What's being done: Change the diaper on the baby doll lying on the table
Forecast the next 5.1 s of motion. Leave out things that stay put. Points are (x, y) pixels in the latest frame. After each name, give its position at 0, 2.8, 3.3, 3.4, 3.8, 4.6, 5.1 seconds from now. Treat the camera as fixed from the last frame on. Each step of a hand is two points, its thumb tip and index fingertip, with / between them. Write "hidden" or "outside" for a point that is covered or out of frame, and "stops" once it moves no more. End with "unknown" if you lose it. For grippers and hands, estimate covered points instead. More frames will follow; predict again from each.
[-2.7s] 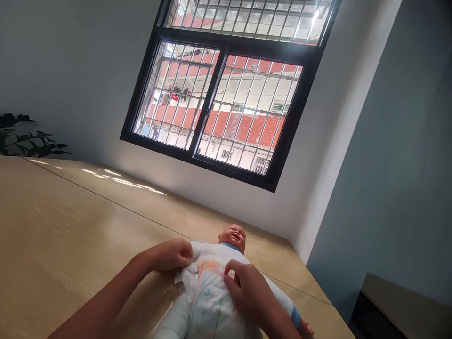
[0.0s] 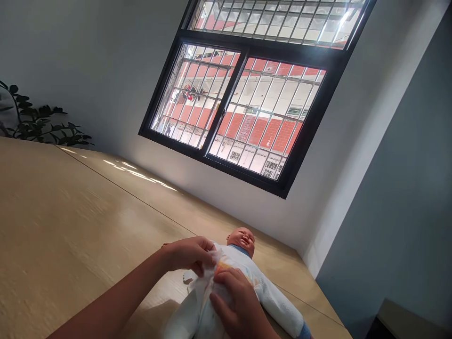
white patterned diaper: (210, 303) (202, 285) (203, 291) (204, 291) (210, 293) (240, 303) (244, 314)
right hand: (213, 295)/(209, 286) (206, 277)/(200, 288) (201, 279)/(206, 294) (203, 278)/(209, 295) (207, 280)/(212, 298) (252, 264)/(246, 269) (238, 270)/(243, 275)

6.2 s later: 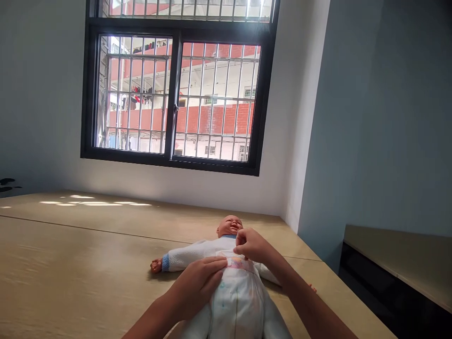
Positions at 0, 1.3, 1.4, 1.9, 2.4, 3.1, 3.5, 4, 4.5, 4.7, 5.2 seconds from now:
left hand: (225, 272)/(235, 267) (211, 263)/(217, 254) (209, 262)/(214, 255) (213, 258)/(219, 257) (213, 252)/(208, 266) (211, 258)/(203, 268) (196, 269)/(196, 272) (204, 270)/(208, 268) (206, 273)/(207, 268) (210, 264)/(206, 270) (218, 260)/(222, 256)
right hand: (239, 254)/(240, 249) (243, 274)/(241, 273) (243, 273)/(241, 273) (242, 274)/(241, 273) (242, 274)/(241, 272) (242, 273)/(240, 271) (242, 273)/(240, 270) (242, 273)/(240, 270) (242, 273)/(241, 269) (241, 273)/(240, 270) (258, 250)/(266, 255)

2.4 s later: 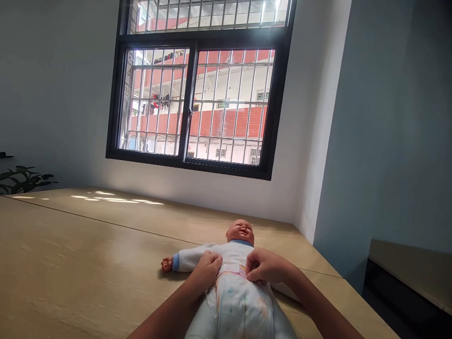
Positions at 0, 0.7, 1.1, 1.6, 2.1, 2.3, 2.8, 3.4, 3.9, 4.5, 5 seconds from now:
white patterned diaper: (240, 301) (238, 299) (240, 299) (240, 300) (240, 300) (239, 300) (245, 297) (245, 302) (244, 302) (242, 305) (243, 311)
left hand: (223, 256)/(217, 269) (220, 261)/(212, 271) (205, 271)/(205, 274) (212, 273)/(217, 271) (215, 276)/(216, 271) (219, 267)/(215, 273) (228, 264)/(232, 260) (236, 285)/(244, 270) (239, 316)/(242, 268) (230, 277)/(230, 272) (237, 270)/(230, 276)
right hand: (252, 282)/(251, 279) (252, 280)/(250, 278) (252, 280)/(250, 277) (252, 280)/(250, 277) (252, 280)/(251, 276) (251, 280)/(250, 277) (269, 258)/(278, 264) (268, 257)/(272, 266) (264, 247)/(274, 263) (266, 288)/(266, 295) (249, 276)/(259, 287)

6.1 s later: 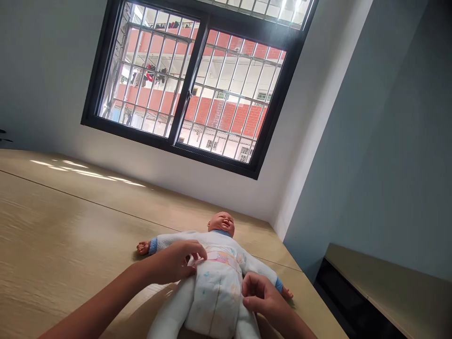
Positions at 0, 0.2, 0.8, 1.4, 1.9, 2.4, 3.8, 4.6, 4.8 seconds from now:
left hand: (194, 270)/(206, 264) (194, 263)/(200, 265) (194, 264)/(194, 264) (191, 273)/(200, 265) (195, 270)/(201, 269) (205, 274)/(206, 275) (208, 264)/(208, 268) (193, 255)/(186, 265) (185, 254)/(181, 262)
right hand: (244, 304)/(247, 298) (236, 291)/(247, 297) (237, 287)/(247, 296) (244, 292)/(256, 304) (232, 287)/(246, 301) (243, 272)/(256, 290) (235, 288)/(226, 266) (237, 285)/(228, 265) (237, 284)/(228, 265)

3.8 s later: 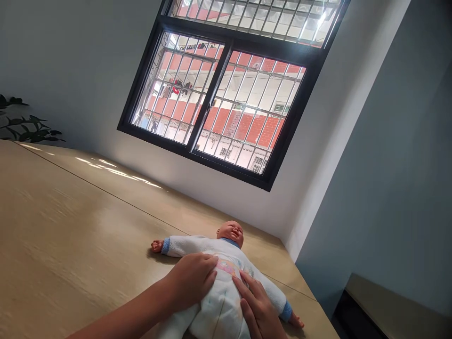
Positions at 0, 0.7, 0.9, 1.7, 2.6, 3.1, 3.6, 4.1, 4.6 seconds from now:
left hand: (216, 271)/(215, 275) (201, 260)/(194, 269) (194, 258)/(190, 265) (165, 242)/(151, 252) (185, 242)/(179, 250) (189, 263)/(190, 255) (189, 262)/(190, 263) (191, 262)/(191, 262) (184, 253)/(181, 254)
right hand: (241, 302)/(233, 277) (243, 299)/(235, 277) (243, 299)/(235, 277) (243, 298)/(235, 277) (244, 298)/(235, 278) (237, 300)/(229, 273) (236, 280)/(234, 273) (237, 272)/(238, 282) (280, 304)/(279, 305)

